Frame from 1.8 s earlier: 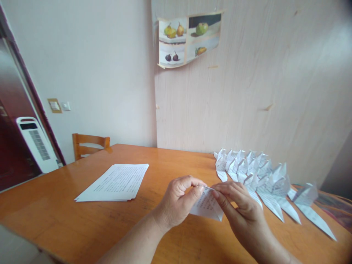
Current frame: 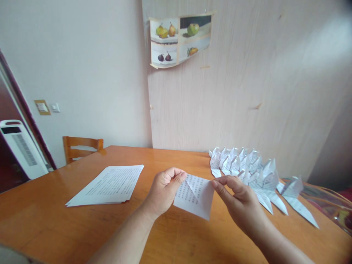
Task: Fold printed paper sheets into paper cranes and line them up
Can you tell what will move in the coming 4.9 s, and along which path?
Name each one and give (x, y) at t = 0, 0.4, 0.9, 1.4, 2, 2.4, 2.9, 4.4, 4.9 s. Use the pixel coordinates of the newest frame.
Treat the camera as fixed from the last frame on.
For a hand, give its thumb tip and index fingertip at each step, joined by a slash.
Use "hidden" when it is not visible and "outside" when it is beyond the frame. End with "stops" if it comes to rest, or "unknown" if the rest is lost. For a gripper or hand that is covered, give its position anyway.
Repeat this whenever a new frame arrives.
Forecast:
folded printed paper square: (195, 195) (199, 210) (202, 202) (208, 214) (211, 211) (214, 204) (212, 204) (206, 180) (206, 180)
left hand: (187, 174)/(188, 182) (194, 180)/(193, 190) (197, 185)/(194, 176) (205, 194)/(201, 181) (206, 193)/(203, 195) (200, 189)/(198, 190) (198, 186)/(196, 189) (191, 179)/(193, 177) (191, 179)/(187, 165)
right hand: (215, 183)/(214, 189) (209, 188)/(207, 188) (210, 185)/(208, 191) (208, 191)/(205, 194) (213, 184)/(213, 195) (220, 177)/(220, 186) (219, 178)/(219, 187) (224, 175)/(219, 178) (221, 177)/(222, 173)

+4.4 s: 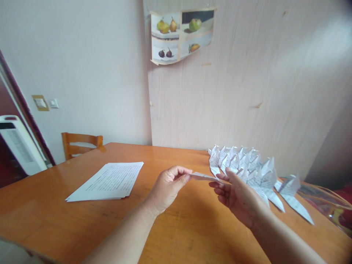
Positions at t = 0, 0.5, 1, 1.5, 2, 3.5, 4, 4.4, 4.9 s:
folded printed paper square: (205, 177) (205, 178) (204, 177) (204, 177) (200, 197) (205, 207) (203, 207) (204, 207) (205, 212)
left hand: (190, 176)/(192, 174) (191, 176)/(186, 162) (190, 173)/(186, 164) (190, 174)/(191, 168) (189, 194)/(190, 184) (201, 217)/(204, 204) (204, 222)/(204, 205) (206, 226)/(205, 204) (206, 235)/(207, 197)
right hand: (222, 172)/(218, 176) (220, 175)/(221, 171) (219, 175)/(220, 171) (218, 176)/(219, 172) (209, 193)/(209, 187) (218, 196)/(217, 199) (214, 203)/(224, 206) (217, 205)/(224, 206) (218, 209)/(227, 212)

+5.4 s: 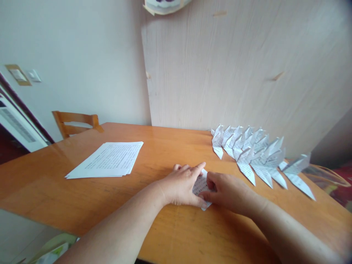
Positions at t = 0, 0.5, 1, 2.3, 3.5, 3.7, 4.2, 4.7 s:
folded printed paper square: (202, 188) (205, 192) (208, 190) (200, 187) (198, 187) (200, 187) (207, 188) (203, 179)
left hand: (210, 207)/(207, 164) (207, 206)/(205, 161) (208, 207)/(208, 170) (202, 202)/(210, 177) (190, 178)/(186, 179) (191, 177)/(189, 177) (212, 216)/(205, 182) (186, 185)/(200, 183)
right hand: (205, 195)/(212, 190) (203, 176)/(214, 182) (210, 167)/(219, 176) (205, 206)/(211, 198) (210, 201)/(213, 200) (211, 193)/(212, 195) (220, 168)/(217, 167) (220, 162)/(219, 166)

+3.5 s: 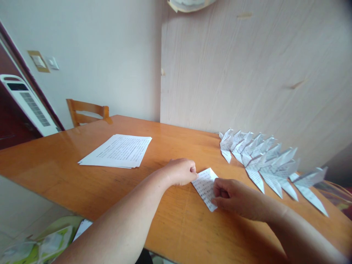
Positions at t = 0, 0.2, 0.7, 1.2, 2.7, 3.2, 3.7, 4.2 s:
folded printed paper square: (206, 187) (208, 187) (216, 189) (212, 180) (210, 177) (207, 179) stops
left hand: (198, 177)/(194, 178) (200, 177)/(197, 176) (220, 217)/(214, 183) (194, 184)/(209, 184) (199, 178)/(206, 175) (196, 178)/(206, 175) (196, 182)/(207, 174) (205, 191)/(207, 178)
right hand: (217, 202)/(221, 201) (219, 194)/(220, 197) (230, 171)/(227, 170) (230, 165)/(229, 169) (227, 182)/(217, 173) (218, 190)/(209, 182) (217, 192)/(208, 178) (215, 191)/(207, 180)

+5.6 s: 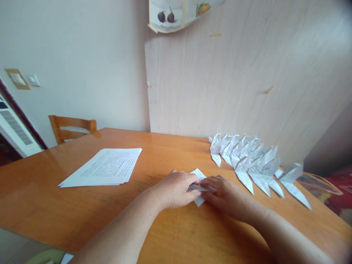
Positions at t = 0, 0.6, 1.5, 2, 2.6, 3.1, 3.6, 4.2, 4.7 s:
folded printed paper square: (200, 187) (197, 194) stops
left hand: (199, 193)/(199, 190) (184, 198)/(186, 200) (189, 200)/(194, 199) (192, 191)/(186, 200) (191, 192)/(186, 198) (190, 191)/(185, 197) (186, 192)/(184, 194) (186, 193)/(183, 192) (186, 191)/(183, 190)
right hand: (205, 194)/(203, 195) (218, 199)/(210, 196) (218, 199)/(212, 199) (220, 196)/(211, 199) (221, 199)/(215, 203) (217, 203)/(216, 204) (215, 199)/(216, 202) (215, 202)/(216, 206) (215, 201)/(216, 206)

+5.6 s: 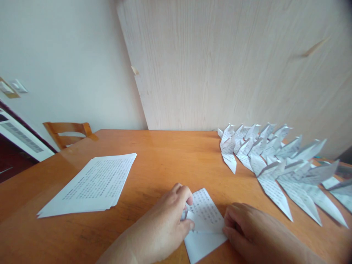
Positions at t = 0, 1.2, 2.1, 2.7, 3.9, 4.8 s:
folded printed paper square: (204, 224) (207, 226) (213, 227) (211, 226) (206, 222) (202, 221)
left hand: (187, 224)/(190, 209) (188, 224)/(203, 224) (198, 236)/(224, 237) (195, 242)/(229, 239) (175, 234)/(202, 238) (163, 240)/(190, 243)
right hand: (230, 229)/(234, 237) (234, 230)/(234, 230) (241, 234)/(233, 228) (241, 237)/(231, 227) (238, 231)/(228, 222) (236, 230)/(227, 221)

